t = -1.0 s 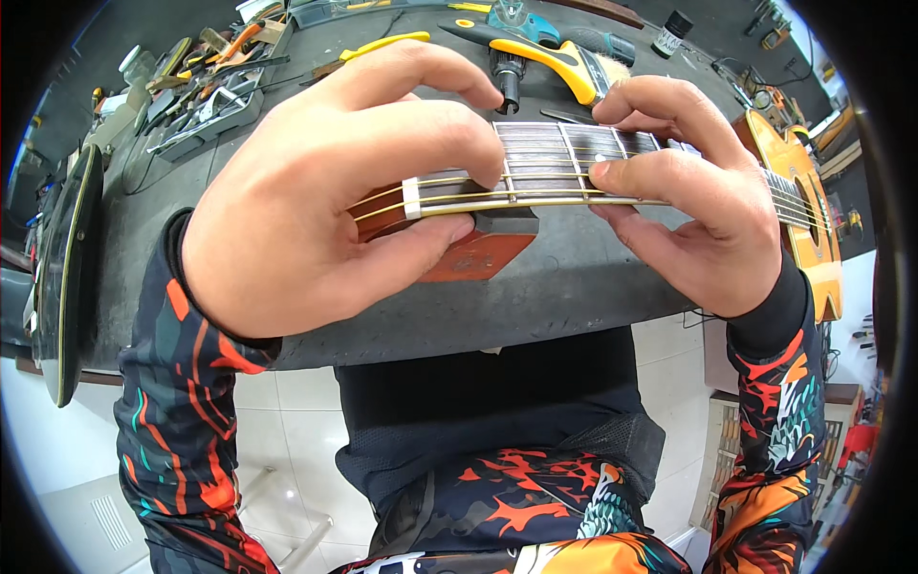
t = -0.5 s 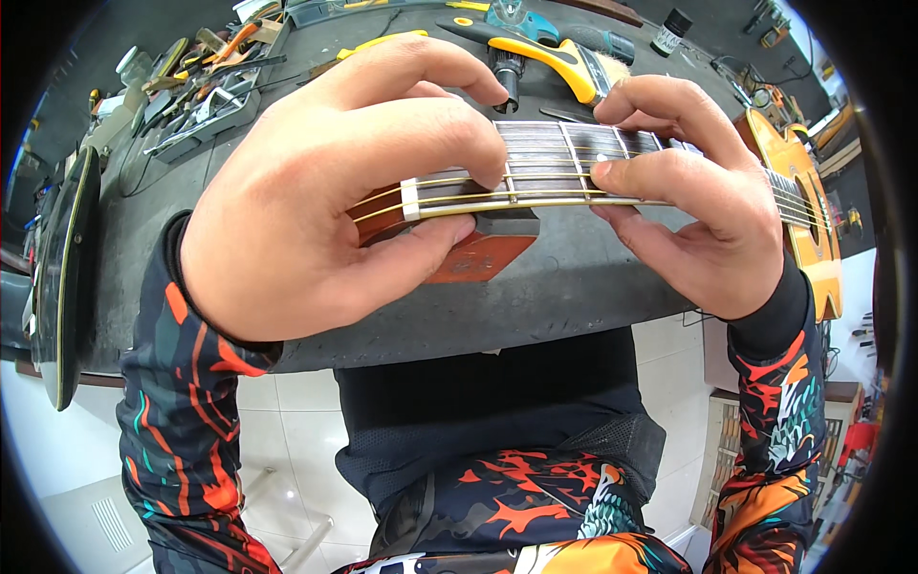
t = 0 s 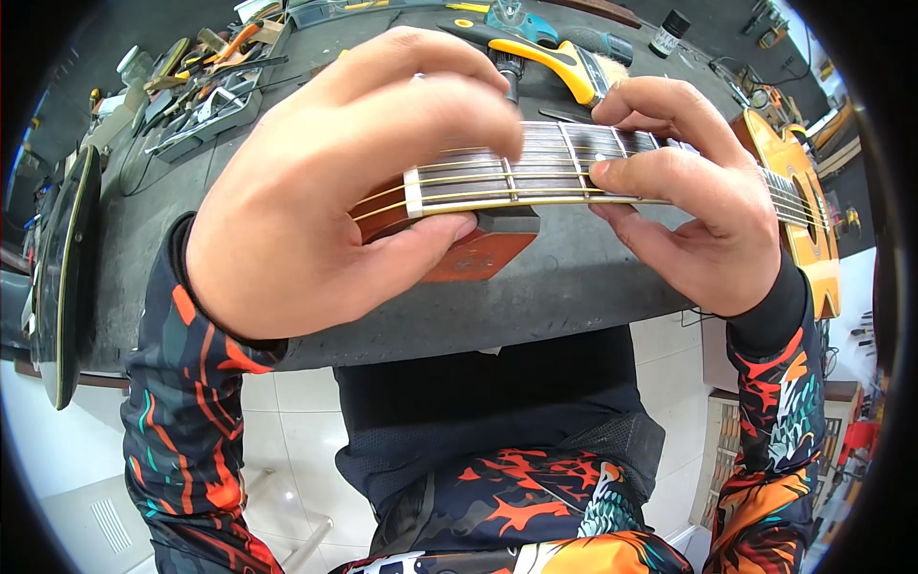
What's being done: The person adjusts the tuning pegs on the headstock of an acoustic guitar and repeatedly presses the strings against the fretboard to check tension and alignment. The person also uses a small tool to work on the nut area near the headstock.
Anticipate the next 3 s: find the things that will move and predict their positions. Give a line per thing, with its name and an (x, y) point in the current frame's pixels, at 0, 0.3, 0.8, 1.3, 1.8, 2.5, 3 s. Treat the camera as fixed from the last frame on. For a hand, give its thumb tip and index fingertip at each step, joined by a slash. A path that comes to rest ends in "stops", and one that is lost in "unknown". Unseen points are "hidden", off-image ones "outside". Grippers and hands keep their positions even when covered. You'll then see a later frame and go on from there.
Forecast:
left hand: (418, 211)/(487, 162) (434, 211)/(500, 179) (450, 199)/(487, 136) (448, 201)/(478, 156) (463, 210)/(501, 141) (433, 194)/(457, 145) (366, 170)/(449, 142)
right hand: (622, 207)/(610, 180) (624, 198)/(613, 175) (607, 173)/(597, 150) (614, 173)/(603, 152) (617, 180)/(603, 157) (619, 179)/(602, 155) (604, 187)/(604, 177)

